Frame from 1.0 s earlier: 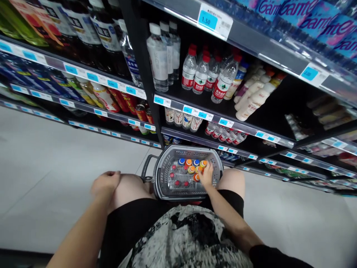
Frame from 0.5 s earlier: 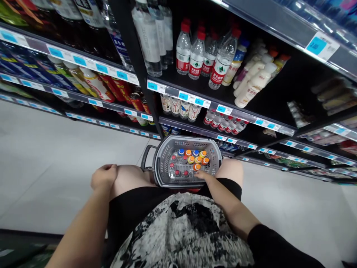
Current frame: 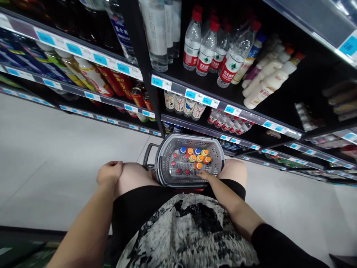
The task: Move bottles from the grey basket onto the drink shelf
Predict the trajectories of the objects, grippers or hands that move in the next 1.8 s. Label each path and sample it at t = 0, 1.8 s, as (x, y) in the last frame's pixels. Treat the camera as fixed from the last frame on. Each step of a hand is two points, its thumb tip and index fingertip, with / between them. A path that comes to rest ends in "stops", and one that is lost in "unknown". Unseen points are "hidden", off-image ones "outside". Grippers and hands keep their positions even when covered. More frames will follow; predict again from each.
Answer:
left hand: (123, 163)/(119, 164) (113, 158)/(114, 161)
right hand: (197, 177)/(199, 177) (186, 166)/(186, 164)

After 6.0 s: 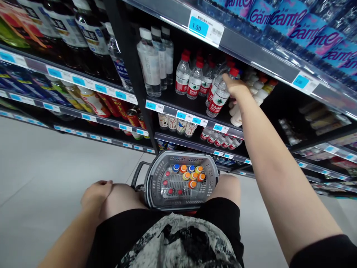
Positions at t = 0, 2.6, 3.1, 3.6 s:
clear water bottle with red cap and red label: (219, 95) (219, 91) stops
left hand: (113, 181)/(108, 184) (108, 185)/(102, 186) (111, 184)/(104, 186) (105, 188)/(98, 190)
right hand: (231, 66)/(226, 82) (219, 85)/(223, 98) (189, 195)/(194, 197) (188, 199)/(194, 200)

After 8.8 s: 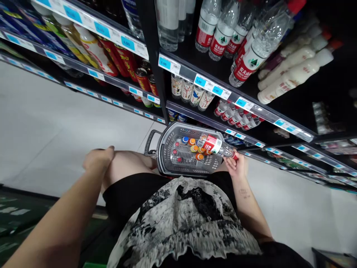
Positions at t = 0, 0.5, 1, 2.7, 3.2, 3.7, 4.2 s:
clear water bottle with red cap and red label: (215, 147) (214, 143) (225, 155) hidden (226, 56) (230, 54) (231, 51)
right hand: (234, 153)/(235, 157) (236, 156)/(238, 158) (247, 174)/(247, 175) unknown

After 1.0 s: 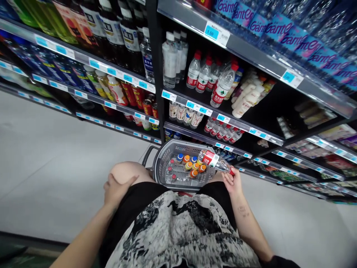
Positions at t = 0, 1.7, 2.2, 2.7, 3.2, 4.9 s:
clear water bottle with red cap and red label: (214, 161) hidden (206, 90) (208, 89) (209, 88) (211, 86)
left hand: (137, 175)/(111, 174) (124, 170)/(111, 168) (125, 168)/(107, 168) (127, 167)/(108, 168) (126, 167)/(107, 167) (138, 165)/(116, 166)

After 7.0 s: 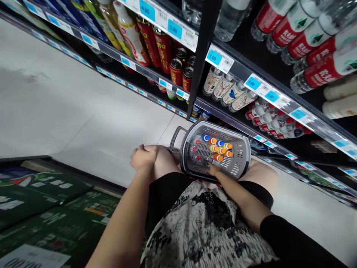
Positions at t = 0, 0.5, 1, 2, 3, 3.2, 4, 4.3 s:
clear water bottle with red cap and red label: (199, 160) (199, 160) (196, 156) (207, 159) (217, 166) (220, 165) (296, 197) (306, 210)
left hand: (155, 146)/(144, 144) (157, 142)/(147, 140) (154, 141)/(145, 139) (156, 141)/(146, 140) (161, 149)/(144, 145) (171, 158)/(146, 150) (173, 156)/(154, 148) (172, 156)/(153, 147)
right hand: (207, 171)/(207, 163) (198, 164)/(198, 153) (192, 158)/(194, 154) (207, 157)/(206, 156) (218, 165)/(219, 162) (221, 164)/(221, 160) (356, 207)/(338, 196) outside/(356, 212)

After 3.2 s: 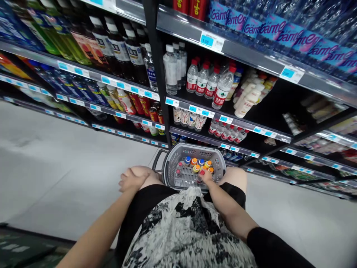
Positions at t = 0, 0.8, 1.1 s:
clear water bottle with red cap and red label: (200, 177) (215, 153) (214, 153)
left hand: (150, 171)/(129, 170) (151, 169)/(136, 167) (151, 169)/(135, 167)
right hand: (200, 176)/(200, 173) (231, 143)/(232, 145) (234, 145)/(233, 146)

